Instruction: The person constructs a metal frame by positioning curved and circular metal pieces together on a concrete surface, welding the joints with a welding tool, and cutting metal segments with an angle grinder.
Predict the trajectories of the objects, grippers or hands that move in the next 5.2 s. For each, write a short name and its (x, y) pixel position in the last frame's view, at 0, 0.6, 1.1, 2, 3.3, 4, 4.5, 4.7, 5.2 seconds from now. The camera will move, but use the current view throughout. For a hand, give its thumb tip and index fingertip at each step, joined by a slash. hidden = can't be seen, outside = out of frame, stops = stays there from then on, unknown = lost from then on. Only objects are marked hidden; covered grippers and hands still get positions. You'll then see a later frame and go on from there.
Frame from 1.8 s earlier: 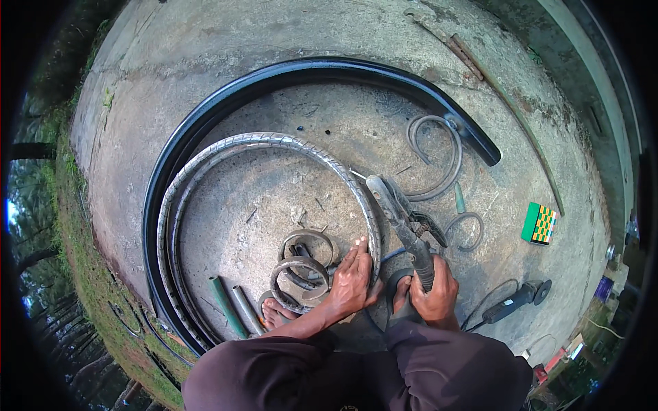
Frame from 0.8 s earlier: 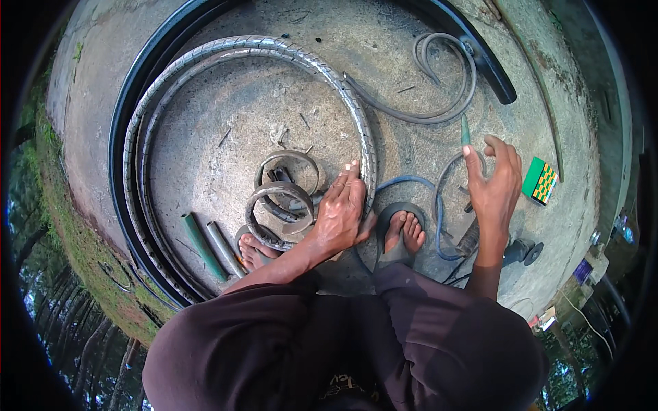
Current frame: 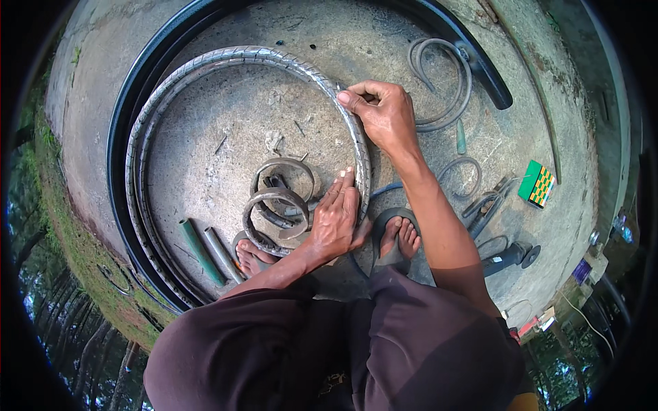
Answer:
welding electrode holder: (487, 211) (487, 211) (487, 211) (487, 211) (409, 172) (399, 162) stops
left hand: (362, 218)/(351, 170) (362, 221)/(351, 170) (362, 221)/(351, 174) (362, 221)/(349, 170) (367, 223)/(354, 179) stops
right hand: (338, 98)/(346, 97) (339, 93)/(340, 94) (338, 93)/(340, 93) (477, 224)/(477, 225) (425, 218)/(443, 187) (422, 214)/(437, 179) (419, 209)/(434, 174) stops

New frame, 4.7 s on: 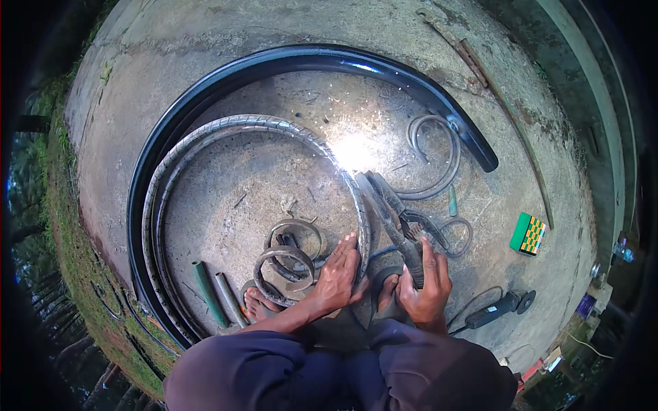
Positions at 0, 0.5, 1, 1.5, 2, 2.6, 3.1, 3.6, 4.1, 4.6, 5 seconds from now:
right hand: (412, 268)/(424, 237) (408, 269)/(422, 235) (407, 267)/(422, 235) (405, 266)/(420, 235) (402, 265)/(420, 234) (400, 264)/(416, 232) stops

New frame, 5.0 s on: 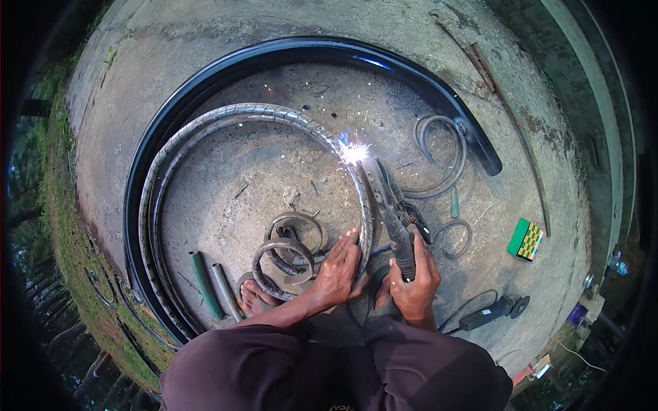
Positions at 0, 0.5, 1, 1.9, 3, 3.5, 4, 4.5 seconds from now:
welding electrode holder: (390, 214) (390, 214) (391, 213) (390, 213) (520, 282) (494, 246) (429, 230) (474, 257)
right hand: (397, 261)/(416, 231) (395, 261)/(416, 231) (395, 260)/(417, 229) (394, 260)/(415, 230) (504, 292)/(511, 257) (470, 272)/(479, 225) (416, 268)/(407, 225) (462, 265)/(471, 242)

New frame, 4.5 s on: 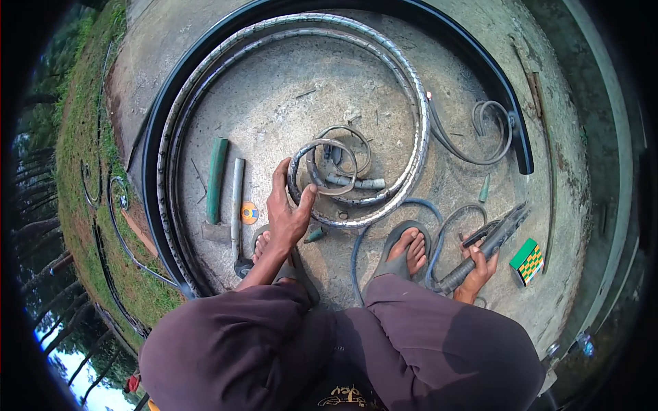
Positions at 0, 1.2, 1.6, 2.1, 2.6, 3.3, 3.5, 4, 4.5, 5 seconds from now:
welding electrode holder: (487, 247) (488, 263) stops
large curved black pipe: (314, 3) (314, 3) (314, 3) (285, 25) (290, 27) (296, 16) (296, 24) (271, 30) (254, 36) (255, 44)
notched silver spiral pipe: (314, 18) (314, 18) (291, 34) (289, 57) (289, 58) (292, 43) (292, 51) (275, 50) (258, 62) (260, 69)
thin metal scroll with long tail: (485, 162) (485, 162) (485, 162) (496, 164) (495, 171) (497, 170) (497, 175) (506, 175) (471, 142) (470, 144)
left hand: (312, 185)/(288, 157) (269, 135)/(247, 106) (245, 56)/(239, 31) (245, 67)/(240, 53) (250, 61)/(240, 55) (250, 54)/(239, 50) (254, 59)/(241, 53) (258, 55)/(245, 53) (196, 82)/(182, 69) (193, 95)/(185, 88)
right hand: (476, 249)/(487, 233) (510, 223)/(526, 216) (432, 15)/(440, 3) (428, 21)/(433, 12) (427, 29)/(434, 15) (435, 34)/(430, 10) (437, 36)/(433, 10) (444, 33)/(442, 10) (447, 32)/(437, 14) (449, 31)/(440, 18)

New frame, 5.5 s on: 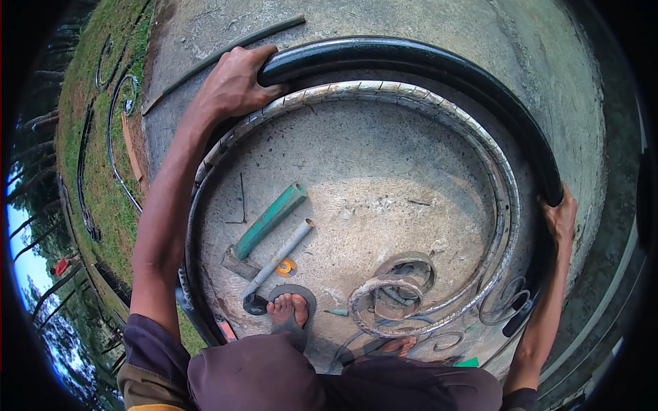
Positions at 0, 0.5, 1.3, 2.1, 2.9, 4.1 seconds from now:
large curved black pipe: (380, 49) (378, 58) (347, 67) (389, 52) (491, 87) (332, 93)
notched silver spiral pipe: (370, 89) (370, 104) (361, 125) (391, 96) (463, 114) (463, 114)
left hand: (274, 87)/(273, 61) (269, 92)/(272, 73) (276, 98)/(280, 81) (268, 85)/(278, 61) (381, 181)/(405, 159) (421, 181)/(432, 160)
right hand: (544, 198)/(553, 182) (542, 198)/(552, 186) (542, 198)/(552, 191) (540, 194)/(552, 180) (537, 184)/(546, 174) (542, 199)/(556, 191)

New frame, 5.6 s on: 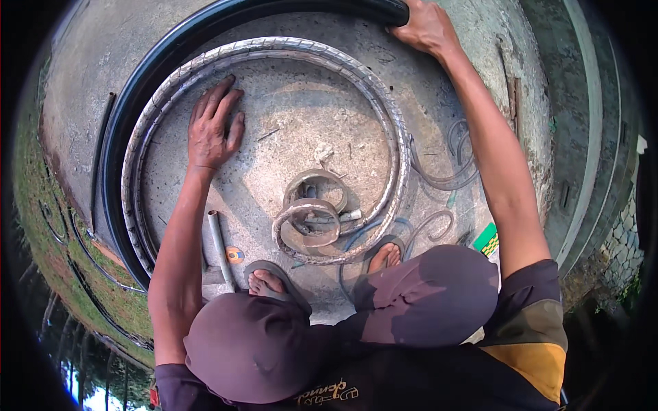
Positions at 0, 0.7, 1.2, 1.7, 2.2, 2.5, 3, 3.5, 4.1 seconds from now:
angle grinder: hidden (467, 299) (440, 297) (489, 253) (465, 257) (478, 277) (459, 234) (452, 197) (453, 189)
large curved black pipe: (231, 12) outside stops
left hand: (238, 115)/(239, 91) (324, 240)/(328, 213) (360, 268)/(379, 261) (417, 304)/(428, 248) (426, 315)/(438, 269) (422, 316)/(438, 293) (391, 239)/(381, 201) (333, 208)/(309, 184) (335, 208)/(309, 184)
right hand: (395, 27)/(399, 7) (455, 263)/(467, 262) (437, 286)/(435, 286) (448, 256)/(465, 235) (477, 266)/(464, 211) (507, 289)/(481, 238) (452, 224)/(463, 203) (437, 195)/(454, 166) (434, 192)/(451, 161)

